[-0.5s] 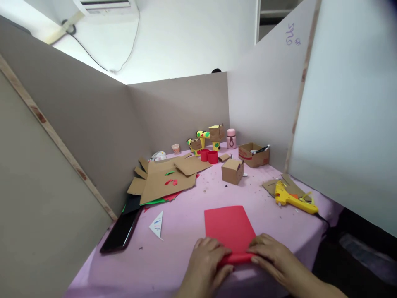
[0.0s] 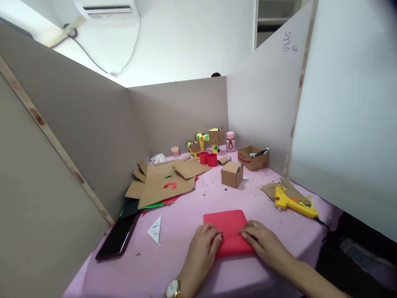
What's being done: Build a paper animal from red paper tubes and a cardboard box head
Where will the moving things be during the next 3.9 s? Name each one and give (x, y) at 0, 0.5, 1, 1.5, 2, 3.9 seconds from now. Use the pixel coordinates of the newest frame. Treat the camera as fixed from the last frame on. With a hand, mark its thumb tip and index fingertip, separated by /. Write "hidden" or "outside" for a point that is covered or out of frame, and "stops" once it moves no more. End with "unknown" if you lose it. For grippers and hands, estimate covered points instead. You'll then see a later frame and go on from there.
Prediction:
red paper sheet rolled into a long tube: (228, 234) (228, 228) (226, 222) (229, 232) (225, 216) (230, 231)
left hand: (224, 239)/(228, 240) (220, 228)/(221, 230) (215, 212)/(215, 216) (215, 225)/(216, 232) (204, 211)/(197, 200) (235, 235)/(233, 223)
right hand: (241, 233)/(238, 241) (240, 227)/(235, 221) (232, 211)/(233, 212) (240, 238)/(238, 230) (234, 216)/(232, 219) (238, 254)/(227, 246)

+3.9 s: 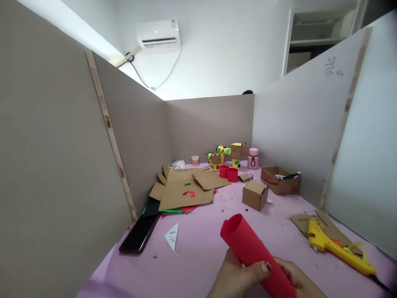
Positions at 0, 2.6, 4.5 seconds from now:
red paper sheet rolled into a long tube: (257, 257) (219, 194) (209, 201)
short red paper tube: (233, 175) (233, 175) (235, 190)
left hand: (267, 262)/(261, 248) (220, 189)/(220, 189) (212, 197)/(212, 196)
right hand: (265, 286)/(251, 273) (250, 188)/(251, 194) (241, 192)/(238, 193)

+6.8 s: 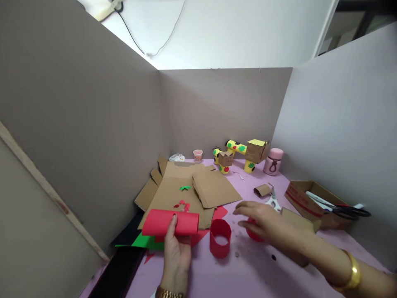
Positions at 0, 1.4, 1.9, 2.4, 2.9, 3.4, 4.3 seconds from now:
red paper sheet rolled into a long tube: (171, 223) (215, 241) (192, 242) (195, 253) (199, 251) (196, 251) (210, 249)
cardboard box head with ears: (298, 232) (300, 236) (282, 212) (260, 216) (268, 215) (267, 215) (272, 216)
left hand: (179, 216)/(177, 207) (227, 243)/(224, 233) (204, 238)/(198, 225) (204, 251)/(201, 239) (209, 250)/(204, 236) (208, 248)/(203, 237) (213, 241)/(209, 232)
right hand: (241, 222)/(233, 217) (296, 239)/(276, 202) (283, 229)/(255, 183) (256, 231)/(232, 184) (269, 229)/(243, 185) (286, 217)/(285, 173) (273, 227)/(277, 194)

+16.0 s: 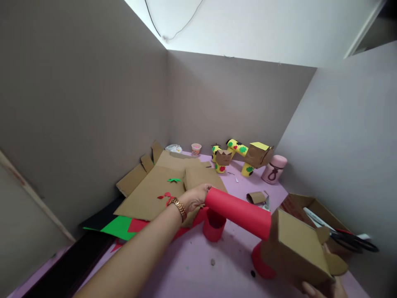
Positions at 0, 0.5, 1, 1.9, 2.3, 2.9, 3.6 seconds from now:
red paper sheet rolled into a long tube: (239, 213) (241, 215) (240, 219) (235, 217) (233, 212) (233, 206) (225, 207)
cardboard box head with ears: hidden hidden hidden (290, 246) (285, 241) (288, 237) (288, 241)
left hand: (223, 192)/(225, 192) (225, 196)/(225, 196) (227, 200)/(227, 199) (224, 204)/(222, 202) (224, 210)/(227, 203) (232, 206)/(232, 203) (220, 204)/(215, 207)

